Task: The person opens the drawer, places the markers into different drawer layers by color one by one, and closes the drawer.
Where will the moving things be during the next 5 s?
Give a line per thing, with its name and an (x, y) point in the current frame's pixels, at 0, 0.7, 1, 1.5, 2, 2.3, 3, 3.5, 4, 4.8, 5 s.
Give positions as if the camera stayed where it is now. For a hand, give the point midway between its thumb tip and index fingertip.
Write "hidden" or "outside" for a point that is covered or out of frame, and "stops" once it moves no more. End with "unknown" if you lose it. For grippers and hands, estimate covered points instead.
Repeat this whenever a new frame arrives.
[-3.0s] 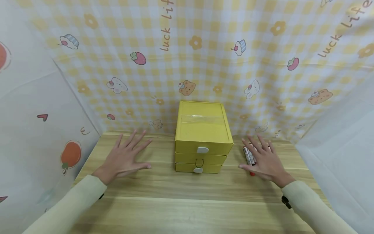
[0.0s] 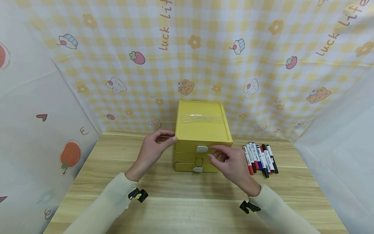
yellow top drawer: (203, 147) (203, 147) (203, 147) (203, 148) (203, 149) (203, 151) (204, 154) (204, 158) (204, 162) (204, 166) (204, 167)
right hand: (208, 153) (206, 151) (206, 151) (206, 153) (206, 155) (206, 158) (207, 166) (207, 175) (209, 182) (210, 196) (209, 198)

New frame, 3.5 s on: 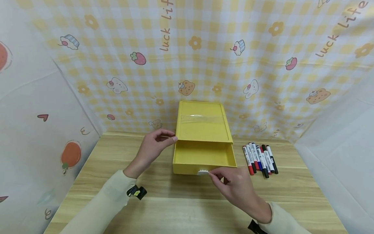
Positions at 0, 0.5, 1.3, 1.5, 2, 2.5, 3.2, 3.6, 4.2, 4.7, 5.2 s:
yellow top drawer: (204, 159) (205, 162) (204, 167) stops
right hand: (208, 176) (209, 182) (211, 195) (210, 198) (211, 197) (234, 175) (257, 150) (264, 155) (269, 162) (266, 164) (263, 162)

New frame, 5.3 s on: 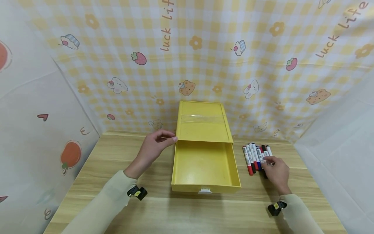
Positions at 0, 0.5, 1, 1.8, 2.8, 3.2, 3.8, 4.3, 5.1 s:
white marker with blue cap: (257, 157) (257, 157) (257, 156) (256, 156) (255, 156) (257, 155) (260, 153) (262, 151) (261, 148)
right hand: (263, 163) (259, 164) (257, 164) (257, 164) (256, 167) (261, 163) (265, 159) (268, 157) (267, 152)

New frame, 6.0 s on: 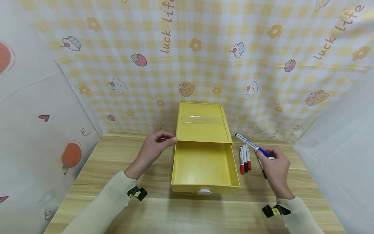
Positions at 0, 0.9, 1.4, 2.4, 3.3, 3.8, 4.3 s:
white marker with blue cap: (252, 145) (249, 144) (248, 143) (216, 159) (205, 154) (201, 152) (196, 159)
right hand: (258, 151) (256, 153) (255, 151) (225, 165) (211, 158) (209, 156) (211, 164)

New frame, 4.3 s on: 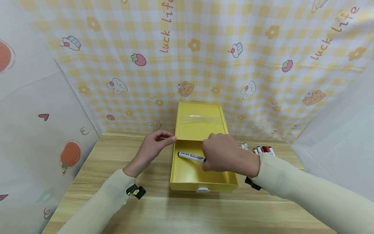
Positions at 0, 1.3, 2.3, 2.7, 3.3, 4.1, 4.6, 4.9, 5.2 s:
white marker with blue cap: (195, 158) (192, 171) stops
right hand: (209, 163) (201, 177) (202, 178) (205, 176) (222, 160) (248, 156) (260, 160) (264, 164) (265, 164)

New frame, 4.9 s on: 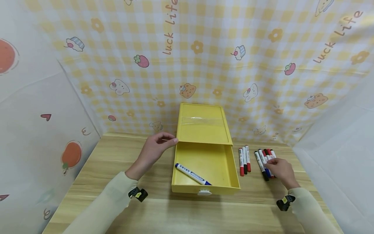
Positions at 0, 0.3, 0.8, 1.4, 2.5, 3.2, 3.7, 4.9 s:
white marker with blue cap: (264, 162) (264, 162) (264, 162) (263, 161) (263, 160) (264, 159) (263, 158) (250, 151)
right hand: (266, 166) (266, 167) (266, 167) (264, 169) (264, 169) (266, 167) (265, 164) (253, 158)

